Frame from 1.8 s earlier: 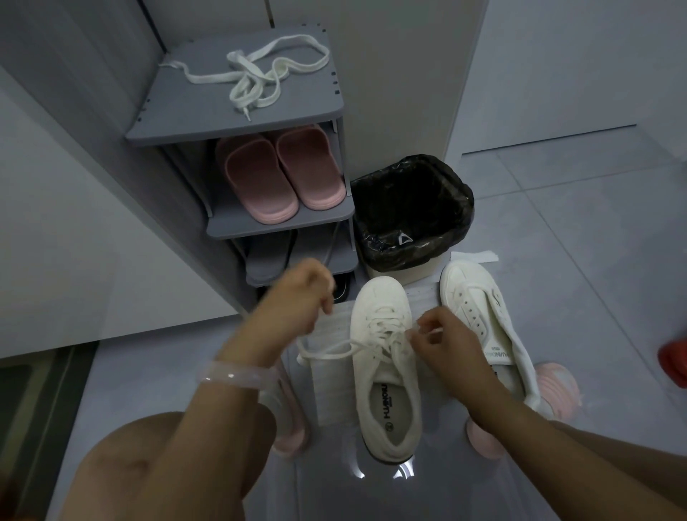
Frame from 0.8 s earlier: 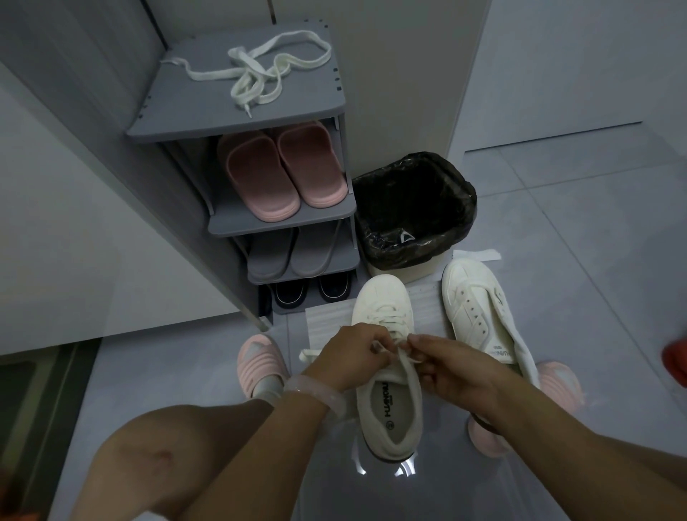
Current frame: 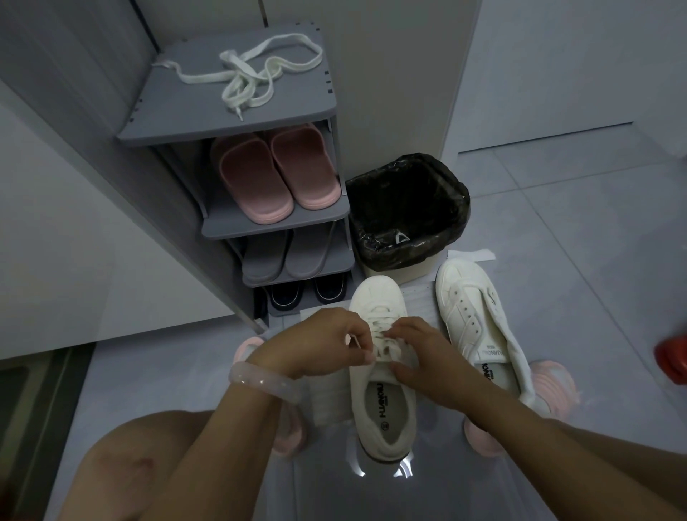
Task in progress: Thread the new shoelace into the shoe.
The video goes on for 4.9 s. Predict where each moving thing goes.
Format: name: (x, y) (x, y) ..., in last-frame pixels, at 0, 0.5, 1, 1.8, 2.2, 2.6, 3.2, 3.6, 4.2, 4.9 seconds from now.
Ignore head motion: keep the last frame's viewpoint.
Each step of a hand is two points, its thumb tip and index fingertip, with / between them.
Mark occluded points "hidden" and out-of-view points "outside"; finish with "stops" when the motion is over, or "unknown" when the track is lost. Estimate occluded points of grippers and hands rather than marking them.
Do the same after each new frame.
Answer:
white shoelace: (378, 337) (392, 343) (389, 348) (398, 319) (404, 315) (392, 331) (386, 331) (385, 331) (386, 342) (392, 357)
left hand: (375, 352)/(372, 353) (371, 315)/(367, 278) (366, 335)/(362, 335) (346, 346)/(336, 363) (355, 345)/(360, 357) (366, 346)/(356, 350) (360, 348)/(365, 352) (366, 354)/(358, 348) (368, 355)/(363, 345) (373, 355)/(366, 358)
right hand: (387, 364)/(380, 327) (452, 263)/(440, 274) (420, 321)/(417, 286) (422, 287)/(411, 306) (426, 275)/(389, 276) (405, 335)/(398, 320) (380, 357)/(364, 352) (381, 361)/(364, 354) (426, 310)/(416, 315) (429, 373)/(441, 388)

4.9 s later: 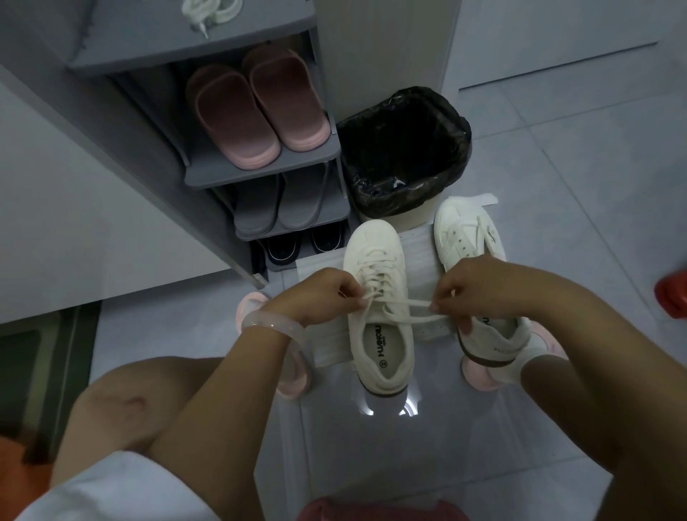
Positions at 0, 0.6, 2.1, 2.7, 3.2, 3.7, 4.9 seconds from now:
white shoelace: (389, 297) (388, 296) (378, 284) stops
left hand: (370, 297)/(363, 300) (373, 314)/(357, 296) (363, 288)/(360, 292) (360, 281)/(366, 284) (359, 270)/(360, 272) (364, 277)/(366, 278) (363, 260)/(360, 257)
right hand: (426, 311)/(438, 324) (451, 300)/(467, 317) (390, 291)/(399, 291) (387, 281)/(390, 284) (396, 271)/(396, 272) (392, 277)/(392, 278) (393, 264)/(395, 263)

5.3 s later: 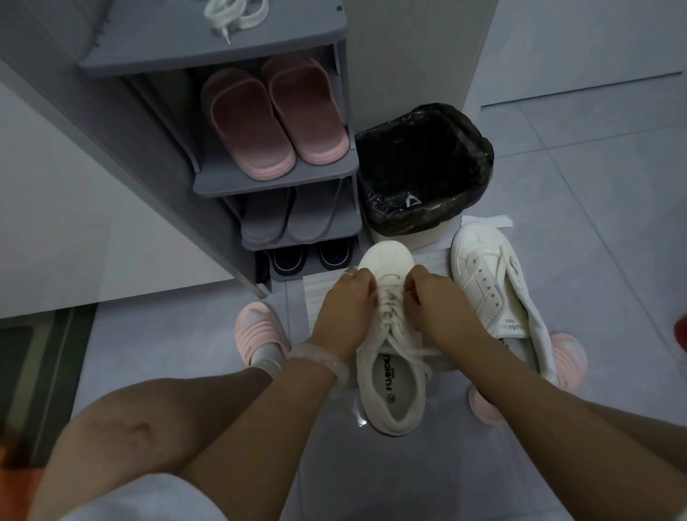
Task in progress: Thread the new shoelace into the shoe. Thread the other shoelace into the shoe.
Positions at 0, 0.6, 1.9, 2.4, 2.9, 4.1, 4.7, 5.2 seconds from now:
white sneaker: (389, 337) (390, 338) (389, 333) (388, 337) (381, 342) (337, 331) (335, 314) (335, 314)
white sneaker: (499, 304) (499, 304) (499, 304) (499, 304) (499, 304) (458, 320) (435, 324) (435, 324)
white shoelace: (391, 314) (392, 314) (387, 307) (396, 321) (383, 319) (331, 305) stops
white shoelace: (234, 14) (234, 14) (234, 14) (234, 14) (234, 14) (234, 14) (234, 14) outside
left hand: (371, 286)/(371, 285) (371, 279)/(370, 274) (365, 333)/(351, 320) (379, 331)/(358, 335) (387, 339)/(357, 343) (320, 337)/(311, 308) (285, 197)/(303, 173) (179, 94)/(240, 95)
right hand: (407, 286)/(407, 287) (404, 287)/(409, 282) (422, 335)/(427, 321) (427, 331)/(433, 334) (399, 299)/(387, 292) (485, 321)/(488, 274) (256, 11)/outside (199, 83)/(178, 78)

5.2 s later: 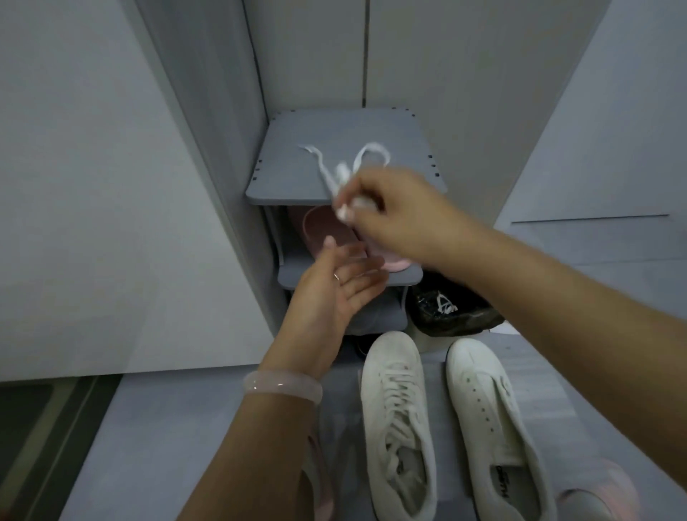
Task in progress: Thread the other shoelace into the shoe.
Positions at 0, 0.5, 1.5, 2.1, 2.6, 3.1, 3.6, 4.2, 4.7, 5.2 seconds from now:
white sneaker: (497, 432) (497, 432) (497, 432) (505, 442) (503, 444) (500, 453) (502, 452) (504, 452) (516, 451) (506, 451)
white shoelace: (346, 177) (525, 324) (487, 336) (500, 366) (508, 383) (437, 375) (439, 374) (440, 375) (499, 370) (479, 385)
left hand: (333, 232)/(373, 236) (390, 239)/(426, 263) (463, 249)/(470, 271) (500, 382)/(480, 401) (503, 384)/(502, 396) (501, 389)/(500, 392) (499, 390)/(507, 387) (494, 386)/(498, 389) (510, 353)/(501, 347) (469, 379)/(471, 377)
right hand: (359, 232)/(347, 228) (582, 332)/(581, 325) (663, 284)/(666, 276) (533, 419)/(529, 422) (518, 378)/(511, 377) (523, 382)/(519, 386) (518, 387)/(514, 390) (507, 384)/(503, 389) (499, 366)/(486, 365) (487, 386)/(478, 376)

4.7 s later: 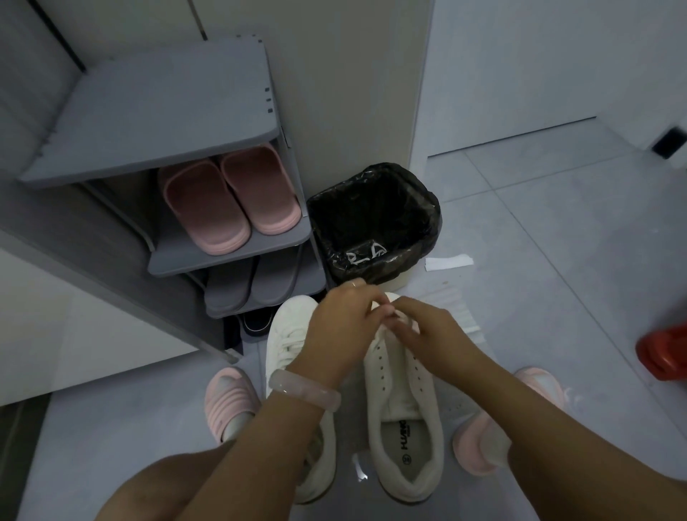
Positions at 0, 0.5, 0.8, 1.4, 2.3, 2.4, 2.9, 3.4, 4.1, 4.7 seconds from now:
white shoelace: (389, 317) (379, 334) (392, 338) (400, 338) (397, 317) (404, 306) (411, 330) (407, 309) (436, 286) (398, 332)
left hand: (391, 298)/(388, 293) (366, 331)/(370, 328) (362, 327)/(367, 328) (361, 324)/(373, 323) (387, 343)/(369, 335) (388, 342)/(373, 332) (418, 307)/(427, 326) (406, 300)/(423, 306) (422, 367)/(428, 361) (391, 286)/(398, 278)
right hand: (387, 313)/(378, 314) (384, 334)/(379, 325) (394, 331)/(386, 328) (397, 334)/(380, 326) (426, 288)/(419, 296) (428, 269)/(422, 280) (410, 267)/(395, 260) (397, 286)/(379, 285) (483, 166)/(459, 191) (380, 367)/(395, 389)

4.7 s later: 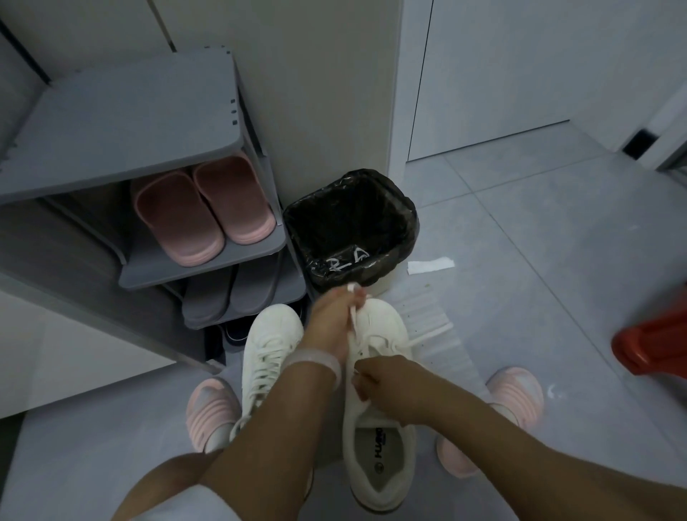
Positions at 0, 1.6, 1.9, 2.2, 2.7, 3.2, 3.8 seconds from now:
white shoelace: (370, 338) (356, 317) (393, 346) (421, 332) (467, 308) (431, 314) (360, 325)
left hand: (364, 292)/(371, 285) (321, 320)/(320, 301) (397, 419)/(398, 360) unknown
right hand: (353, 374)/(367, 396) (376, 301)/(370, 326) (469, 184)/(446, 213) unknown

